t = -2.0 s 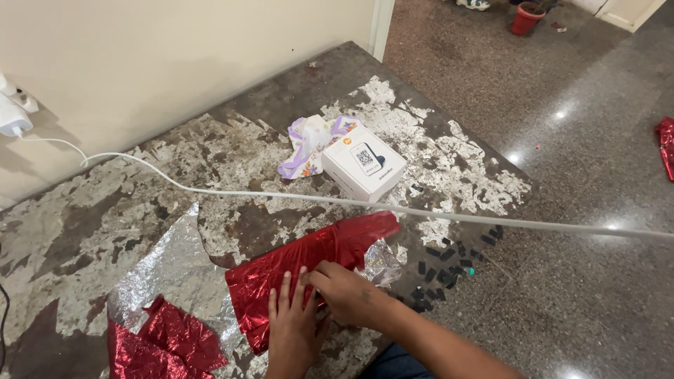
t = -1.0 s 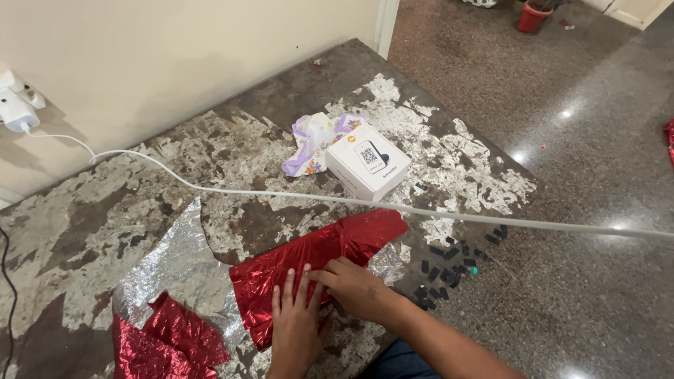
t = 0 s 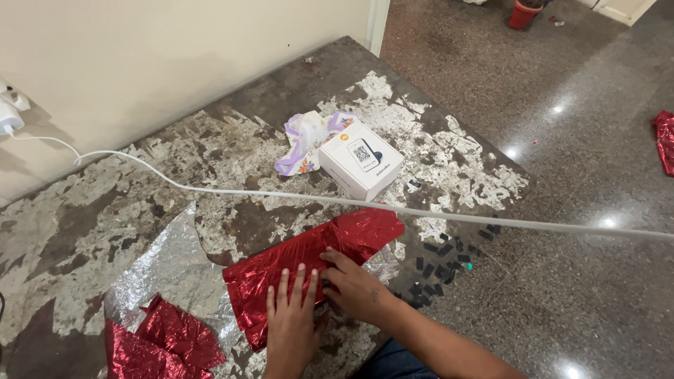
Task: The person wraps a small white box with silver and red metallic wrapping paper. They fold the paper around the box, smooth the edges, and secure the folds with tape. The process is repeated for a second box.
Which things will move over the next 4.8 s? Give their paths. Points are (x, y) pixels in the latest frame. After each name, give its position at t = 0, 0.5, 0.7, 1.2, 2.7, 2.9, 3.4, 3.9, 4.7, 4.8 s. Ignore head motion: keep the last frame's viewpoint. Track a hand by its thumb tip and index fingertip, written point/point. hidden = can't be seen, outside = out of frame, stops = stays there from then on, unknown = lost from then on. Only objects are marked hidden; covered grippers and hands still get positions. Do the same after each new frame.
box wrapped in red metallic paper: (292, 276) (290, 274) (289, 276) (287, 275) (287, 275) (282, 278) (275, 279) (247, 343) outside outside
black tape strip: hidden (324, 281) (324, 281) (322, 282) (322, 282) (319, 288) (313, 288) (291, 347) (276, 369) (276, 369)
left hand: (327, 318)/(314, 268) (324, 319)/(315, 268) (324, 317)/(315, 268) (326, 315)/(312, 269) (325, 313)/(313, 269) (319, 315)/(298, 276) (253, 321)/(226, 321) outside (277, 378)/(243, 350) outside/(246, 350)
right hand: (327, 292)/(325, 275) (326, 292)/(320, 266) (327, 292)/(320, 264) (394, 238)/(417, 211) (383, 252)/(381, 234) (355, 267)/(365, 255) (341, 277)/(343, 277) (326, 329)/(323, 313) (423, 303)/(425, 285) (426, 302)/(427, 284)

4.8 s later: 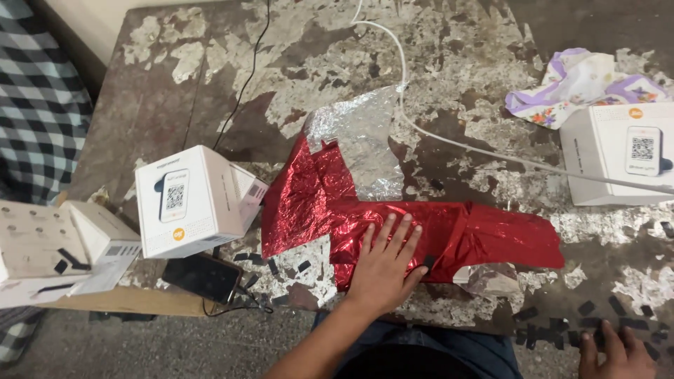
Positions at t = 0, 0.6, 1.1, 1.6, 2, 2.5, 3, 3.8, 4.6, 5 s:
box wrapped in red metallic paper: (405, 242) (395, 240) (390, 247) (344, 283) (267, 352) stops
large silver and red foil sheet: hidden hidden outside (581, 44) (399, 129) (337, 120) (317, 124) (307, 108) (272, 144) (277, 142)
white box with QR code picture: (190, 202) (190, 202) (190, 202) (190, 202) (190, 202) (190, 202) (167, 206) (173, 212) (115, 233) (149, 217)
left hand: (424, 270)/(416, 227) (423, 271)/(412, 227) (409, 276)/(409, 256) (405, 295)/(410, 271) (360, 248)/(361, 210) (252, 238)/(229, 229) (228, 224)/(205, 237) (228, 226)/(211, 228) (121, 279)/(145, 257) (168, 258)/(154, 261)
right hand: (585, 333)/(608, 323) (604, 309)/(625, 302) (593, 6)/outside (523, 74)/(521, 66) (383, 228)/(364, 226) (319, 211)/(288, 198) (290, 163)/(277, 151) (283, 165)/(258, 155) (247, 222)/(219, 227) (265, 235)/(236, 245)

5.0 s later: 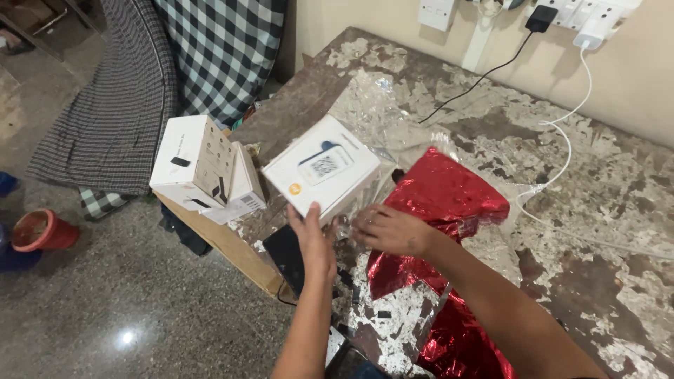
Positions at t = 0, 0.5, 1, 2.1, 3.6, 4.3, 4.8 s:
box wrapped in red metallic paper: (467, 347) (467, 347) (467, 347) outside (652, 371) outside (641, 377)
white box with QR code picture: (322, 171) (316, 170) (325, 176) (341, 165) stops
left hand: (313, 209)/(291, 203) (309, 205)/(287, 205) (311, 205)/(296, 204) outside/(534, 326) outside/(555, 372) outside/(537, 369) outside/(514, 369)
right hand: (378, 238)/(352, 231) (375, 213)/(356, 202) (484, 269)/(481, 242) outside/(558, 352) outside outside outside

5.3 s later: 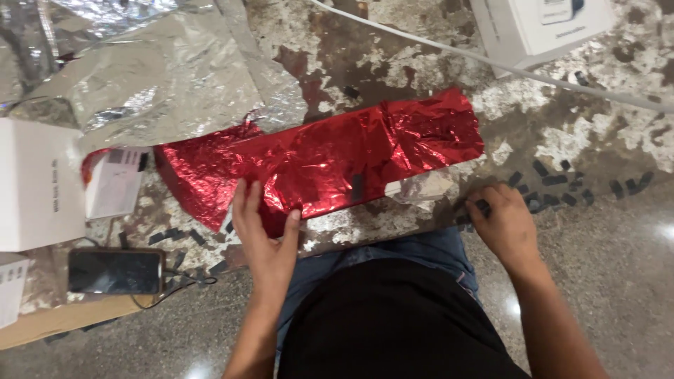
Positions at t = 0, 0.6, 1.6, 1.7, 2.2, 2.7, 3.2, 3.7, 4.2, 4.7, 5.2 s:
black tape strip: (482, 207) (417, 200) (318, 203) (315, 204) (313, 201) stops
left hand: (298, 213)/(257, 184) (271, 208)/(255, 191) (311, 225)/(303, 202) (311, 226)/(303, 202) (312, 231)/(300, 199) (311, 233)/(305, 211) (310, 235)/(309, 213) stops
right hand: (470, 205)/(474, 197) (433, 203)/(438, 185) (326, 204)/(293, 172) (321, 208)/(289, 174) (314, 206)/(296, 178) (314, 208)/(313, 188) (322, 203)/(316, 178) (317, 230)/(312, 190) (319, 242)/(316, 184) (328, 244)/(319, 192) (322, 239)/(311, 198)

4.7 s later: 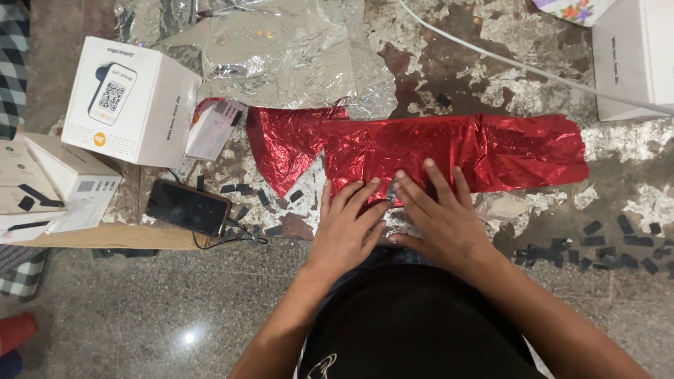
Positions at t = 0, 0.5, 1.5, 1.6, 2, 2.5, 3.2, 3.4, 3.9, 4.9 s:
left hand: (384, 225)/(387, 203) (383, 222)/(387, 204) (362, 204)/(334, 170) (370, 207)/(352, 173) (454, 219)/(464, 181) (470, 212)/(485, 187) (460, 109)/(466, 104) (469, 122)/(472, 119) (487, 142)/(496, 131) (489, 154)/(487, 142)
right hand: (395, 237)/(401, 185) (393, 230)/(396, 188) (465, 246)/(464, 241) (454, 249)/(451, 240) (457, 239)/(456, 216) (460, 228)/(474, 206) (459, 226)/(463, 218) (458, 227)/(465, 214) (463, 226)/(468, 213) (462, 223)/(472, 203)

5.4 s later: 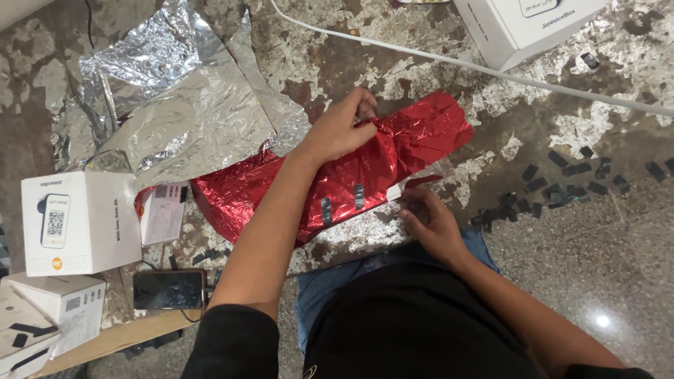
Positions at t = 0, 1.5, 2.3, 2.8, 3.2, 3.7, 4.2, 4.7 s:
left hand: (372, 129)/(371, 104) (373, 116)/(382, 103) (383, 130)/(381, 126) (394, 137)/(386, 126) (386, 131)/(388, 114) (386, 138)/(388, 125) stops
right hand: (403, 214)/(406, 195) (428, 116)/(453, 73) (406, 215)/(409, 194) (413, 178)/(408, 186) (405, 177)/(403, 188) (415, 175)/(419, 169) (443, 176)/(469, 158) (405, 181)/(401, 157)

